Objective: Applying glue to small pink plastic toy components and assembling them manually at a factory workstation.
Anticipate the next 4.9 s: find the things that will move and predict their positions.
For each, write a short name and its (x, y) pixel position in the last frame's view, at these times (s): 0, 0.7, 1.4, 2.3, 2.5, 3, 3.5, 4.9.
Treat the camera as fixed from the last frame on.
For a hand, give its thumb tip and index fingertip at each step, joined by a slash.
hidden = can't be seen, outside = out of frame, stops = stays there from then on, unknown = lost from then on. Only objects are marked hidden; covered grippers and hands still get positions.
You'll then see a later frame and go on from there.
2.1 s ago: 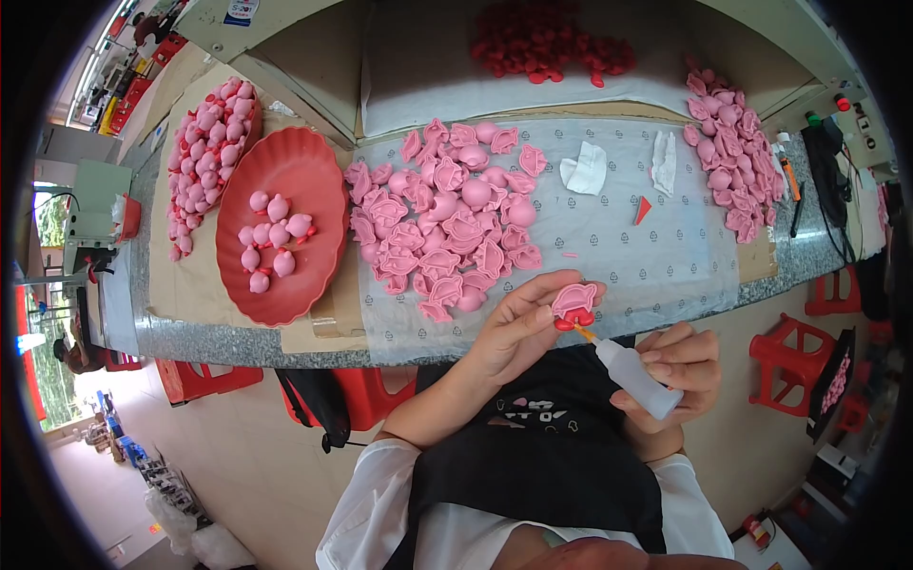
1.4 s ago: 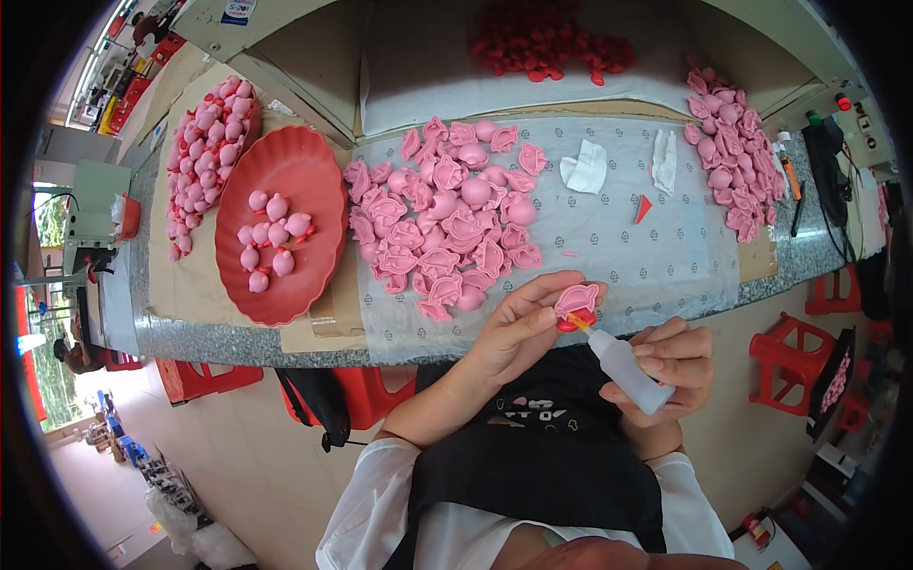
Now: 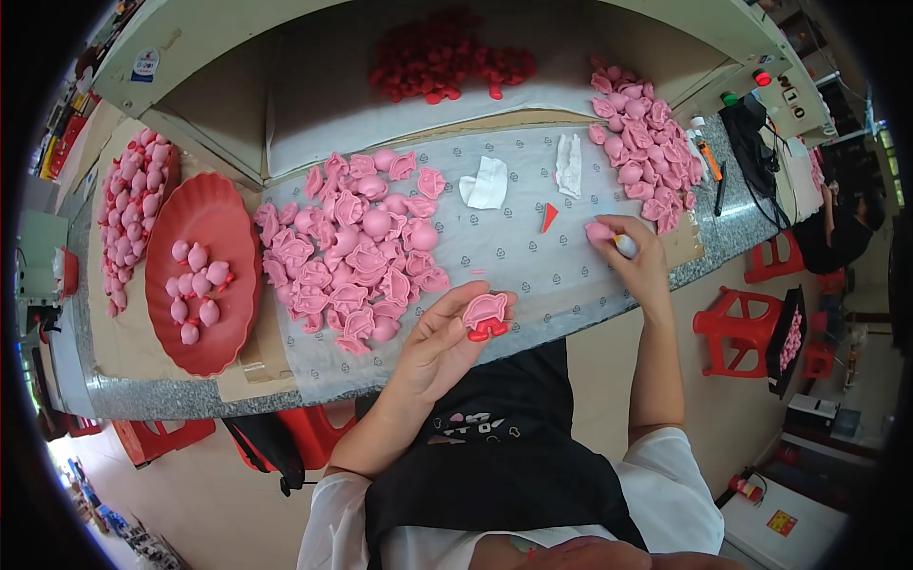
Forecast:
translucent glue bottle with orange nozzle: (625, 245) (558, 337) (554, 332) (524, 333) (523, 336) (531, 322) (539, 353) (540, 351)
pink toy shell with red feet: (485, 313) (493, 323) (506, 338) (499, 341) (498, 342) (499, 338) (494, 336) (467, 332)
rounded pink toy half shell: (598, 231) (504, 328) (515, 338) (496, 332) (495, 332) (497, 328) (501, 337) (471, 336)
left hand: (455, 324)/(481, 282) (471, 330)/(494, 283) (497, 350)/(500, 287) (492, 359)/(509, 318) (493, 358)/(508, 324) (489, 355)/(498, 314) (493, 353)/(488, 323) (445, 342)/(445, 330)
right hand: (602, 245)/(606, 223) (507, 351)/(509, 310) (515, 360)/(508, 311) (520, 326)/(488, 324) (514, 326)/(488, 327) (517, 329)/(494, 319) (491, 351)/(508, 320) (484, 348)/(498, 335)

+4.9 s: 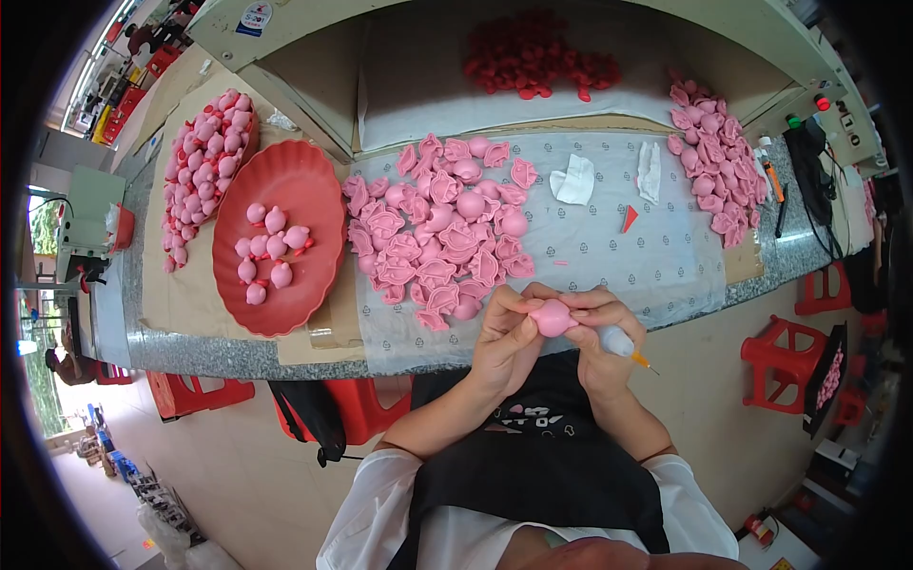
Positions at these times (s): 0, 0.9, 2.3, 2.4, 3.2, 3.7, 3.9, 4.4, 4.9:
translucent glue bottle with orange nozzle: (616, 342) (621, 333) (673, 301) (674, 305) (621, 338) (629, 310) (637, 285) (615, 338) (615, 339)
crumpled white tissue: (572, 180) (572, 180) (632, 277) (635, 277) (580, 309) (596, 279) (589, 238) stops
left hand: (529, 323)/(530, 312) (567, 346)/(559, 300) (574, 337)/(569, 292) (571, 334)/(560, 289) (564, 327)/(571, 283) (565, 320)/(566, 286) (564, 329)/(547, 284) (537, 326)/(548, 305) (555, 342)/(553, 298)
right hand: (564, 333)/(578, 322) (571, 332)/(580, 320) (631, 286)/(644, 276) (636, 289)/(650, 278) (580, 320)/(596, 310) (598, 287)/(613, 276) (607, 275)/(615, 254) (565, 338)/(580, 318) (571, 336)/(583, 317)

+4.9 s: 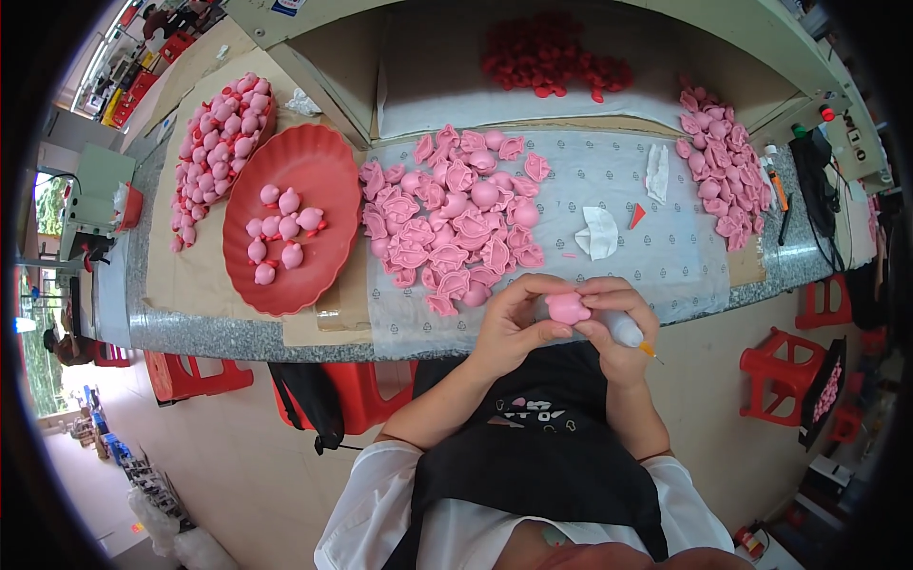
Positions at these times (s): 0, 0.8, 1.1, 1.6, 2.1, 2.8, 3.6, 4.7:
translucent glue bottle with orange nozzle: (622, 329) (612, 314) (576, 313) (652, 189) (628, 97) (626, 301) (618, 317) (621, 305)
pink toy shell with red feet: (565, 308) (550, 329) (520, 324) (304, 275) stops
rounded pink toy half shell: (568, 309) (554, 324) (522, 319) (304, 276) stops
hollow pink toy half shell: (536, 167) (536, 167) (536, 167) (536, 167) (546, 204) (560, 269) (580, 295) (576, 310)
red plastic toy feet: hidden hidden hidden hidden hidden (596, 283) (590, 294) (588, 319)
left hand: (564, 329)/(563, 287) (556, 308)/(585, 295) (516, 314)/(543, 291) (416, 196)/(404, 161) (554, 173)/(549, 154) (558, 276)/(555, 252) (568, 300)/(572, 282) (566, 337)/(578, 281)
right hand: (579, 325)/(592, 306) (570, 346)/(563, 300) (541, 344)/(533, 292) (624, 187)/(624, 174) (618, 100)/(630, 90) (591, 293)/(601, 274) (582, 304)/(590, 287) (585, 314)/(589, 302)

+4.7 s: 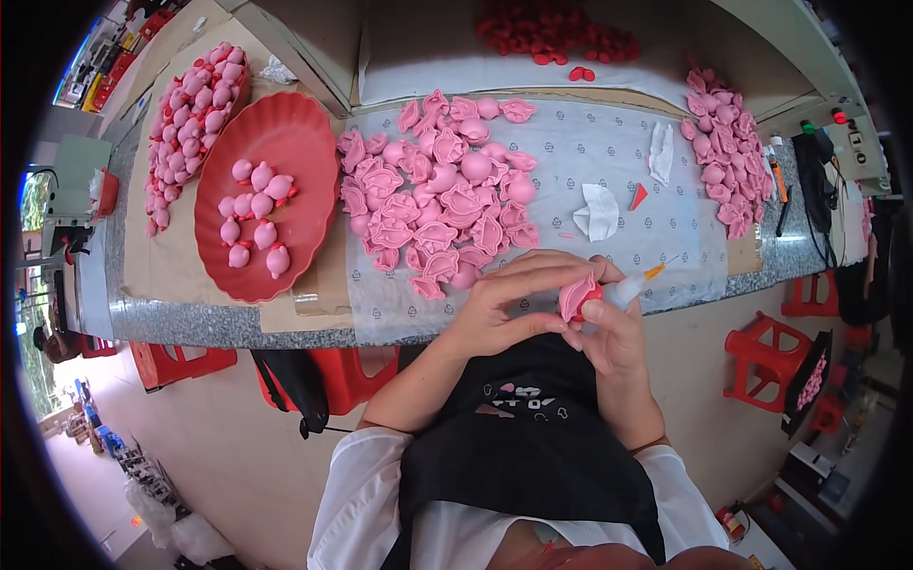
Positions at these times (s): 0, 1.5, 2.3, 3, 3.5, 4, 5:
translucent glue bottle with orange nozzle: (623, 292) (643, 369) (643, 372) (639, 370) (641, 361) (644, 355) (654, 354)
red plastic toy feet: (588, 306) (566, 311) (566, 311) (567, 311) (570, 309) stops
left hand: (564, 326)/(579, 265) (546, 288)/(582, 269) unknown
right hand: (585, 300)/(589, 287) (604, 391)/(669, 360) (600, 394)/(664, 362) (598, 391)/(662, 361) (593, 377)/(657, 355) (599, 368)/(659, 349) (615, 363)/(672, 347)

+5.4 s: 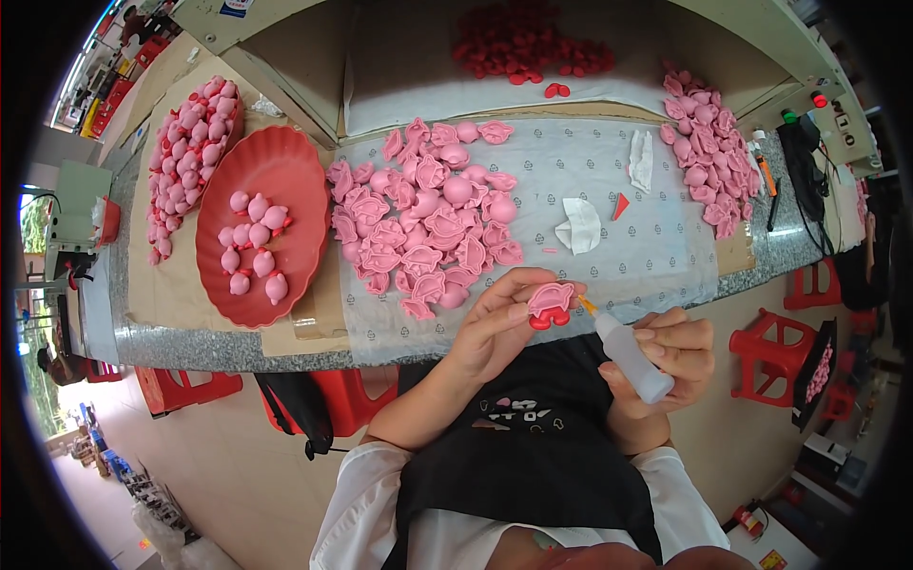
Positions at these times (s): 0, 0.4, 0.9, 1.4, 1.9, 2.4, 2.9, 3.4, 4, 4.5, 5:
translucent glue bottle with orange nozzle: (632, 358) (630, 357) (622, 368) (626, 367) (632, 365) (631, 365) (637, 373) (617, 378) (614, 383) (611, 379) (604, 374)
right hand: (593, 370)/(646, 349) (591, 366)/(647, 350) (573, 380)/(637, 361) (578, 379)/(643, 359) (592, 384)/(650, 355) (590, 383)/(648, 355) (596, 391)/(660, 365) (571, 395)/(634, 369) (568, 405)/(633, 377) (575, 398)/(636, 372) (559, 394)/(621, 366)

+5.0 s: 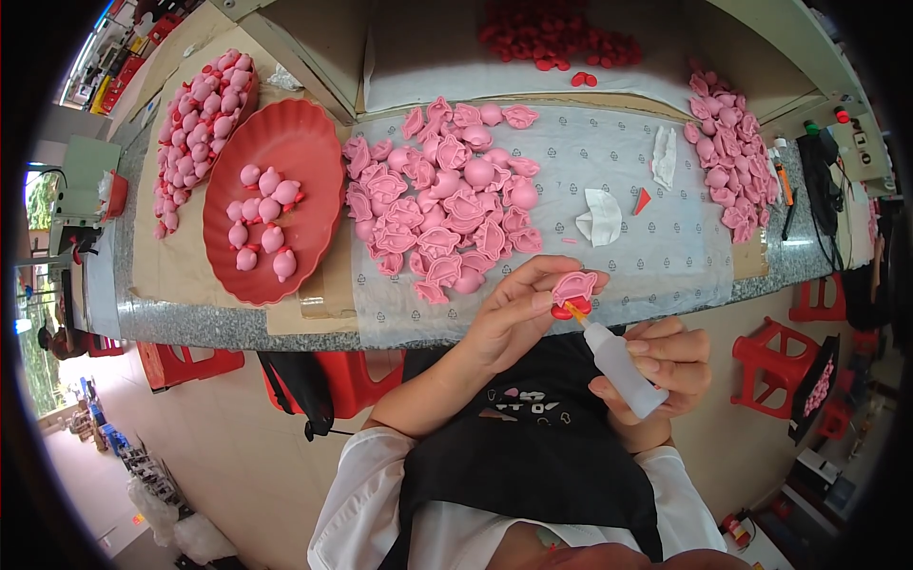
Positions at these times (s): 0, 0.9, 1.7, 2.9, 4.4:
translucent glue bottle with orange nozzle: (623, 370) (718, 211) (704, 248) (657, 311) (617, 371)
hollow pink toy half shell: (561, 274) (540, 254) (572, 258) (604, 301) (579, 333)
red plastic toy feet: (559, 295) (539, 276) (569, 277) (597, 323) (558, 332)
rounded pink toy half shell: hidden hidden (682, 232) (614, 307) (583, 338)
right hand: (575, 388)/(643, 364) (724, 216)/(733, 202) (684, 244)/(695, 227) (607, 327)/(620, 281) (569, 347)/(599, 320)

